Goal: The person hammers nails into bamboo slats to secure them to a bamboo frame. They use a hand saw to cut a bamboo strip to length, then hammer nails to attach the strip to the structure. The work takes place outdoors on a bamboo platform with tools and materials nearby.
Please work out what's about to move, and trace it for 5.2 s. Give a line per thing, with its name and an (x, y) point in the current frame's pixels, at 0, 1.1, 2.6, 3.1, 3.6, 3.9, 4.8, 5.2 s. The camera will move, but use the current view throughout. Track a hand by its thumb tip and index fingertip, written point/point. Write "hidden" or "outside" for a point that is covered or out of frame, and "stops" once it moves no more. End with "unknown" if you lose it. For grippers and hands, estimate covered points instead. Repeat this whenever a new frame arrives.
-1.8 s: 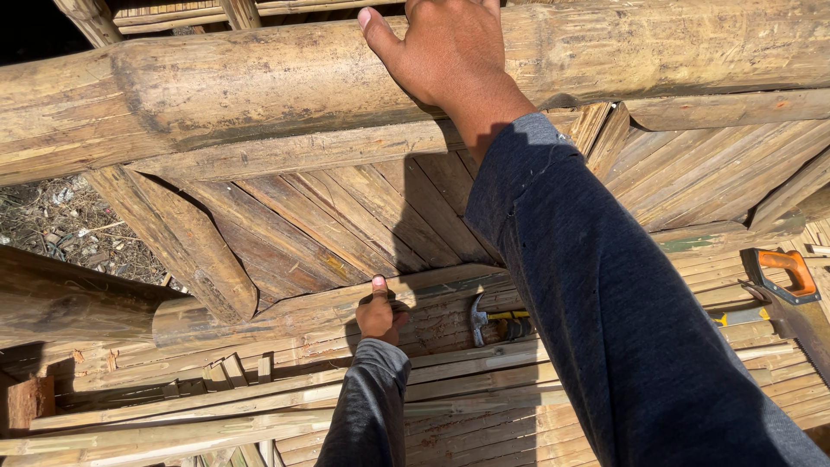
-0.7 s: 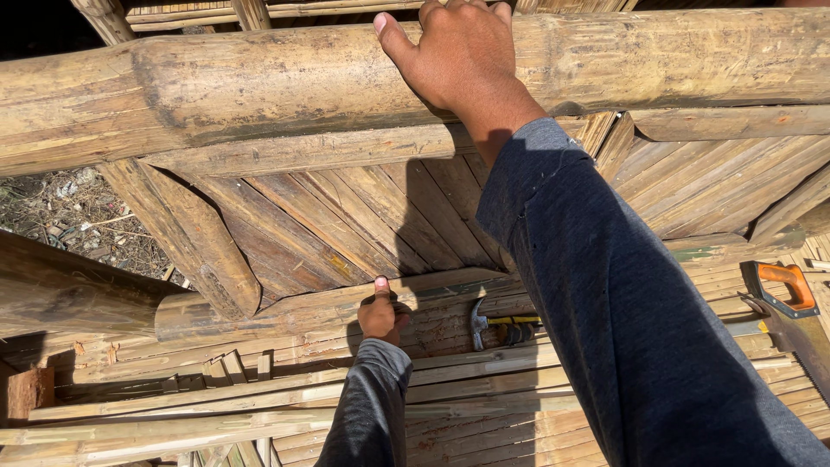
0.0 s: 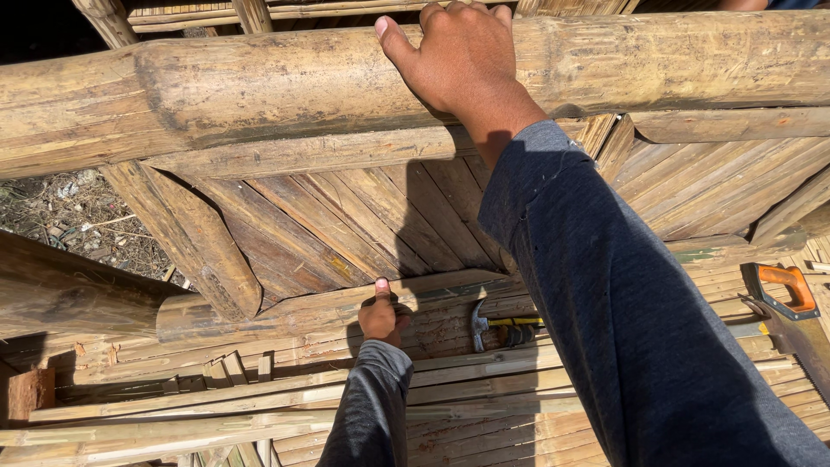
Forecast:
bamboo railing panel with diagonal slats: (447, 208) (459, 210) (505, 207) (513, 198) (579, 196) hidden hidden hidden
left hand: (380, 280)/(392, 299) (375, 285)/(384, 300) (369, 261)/(384, 272) (376, 242)/(391, 248) (477, 307)/(460, 307) outside/(604, 458) outside outside
right hand: (386, 27)/(426, 32) (386, 44)/(419, 44) unknown

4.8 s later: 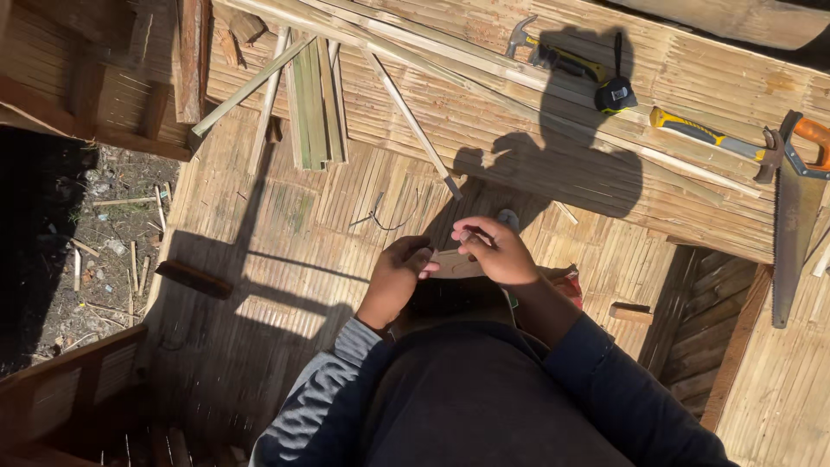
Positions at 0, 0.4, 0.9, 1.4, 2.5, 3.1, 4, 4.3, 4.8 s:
left hand: (427, 250)/(430, 238) (363, 258)/(368, 249) (288, 367)/(292, 359) (216, 436)/(219, 425) outside outside outside outside outside
right hand: (466, 234)/(458, 226) (393, 236)/(385, 232) (272, 285)/(270, 287) (131, 458)/(135, 452) outside outside outside outside outside

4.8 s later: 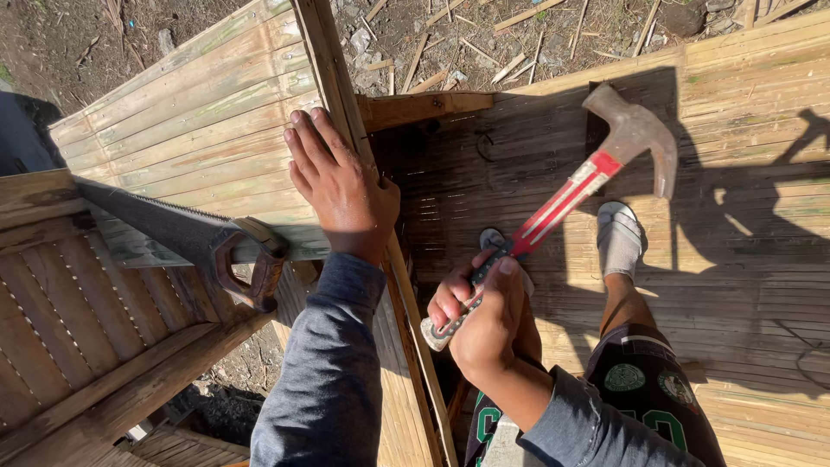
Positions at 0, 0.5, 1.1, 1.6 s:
red-handled claw hammer: (564, 201) (455, 190) (461, 207) (653, 364)
left hand: (376, 175)/(311, 111) (376, 177)/(309, 108) outside (578, 460)/(588, 438)
right hand: (510, 248)/(481, 254) (445, 250)/(426, 268) (458, 249)/(451, 279) (666, 430)/(643, 441)

